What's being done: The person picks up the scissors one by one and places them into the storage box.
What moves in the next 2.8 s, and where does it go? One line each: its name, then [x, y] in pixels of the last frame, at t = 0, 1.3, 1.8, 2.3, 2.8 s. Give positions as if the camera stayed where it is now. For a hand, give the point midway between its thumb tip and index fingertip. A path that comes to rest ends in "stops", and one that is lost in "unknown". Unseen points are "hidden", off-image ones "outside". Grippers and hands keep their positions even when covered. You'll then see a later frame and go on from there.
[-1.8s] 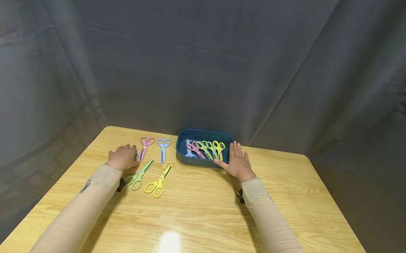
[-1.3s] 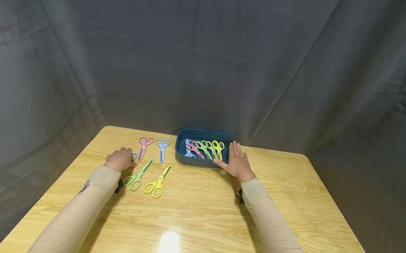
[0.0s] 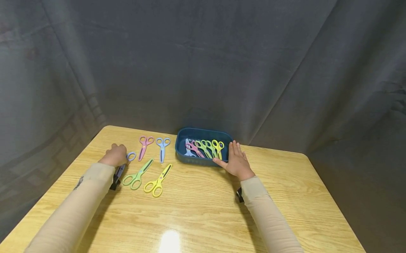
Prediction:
light blue scissors: [126, 162] [125, 159] [129, 155] [136, 149] [149, 145]
left hand: [126, 162] [121, 146] [123, 142] [129, 136] [141, 133]

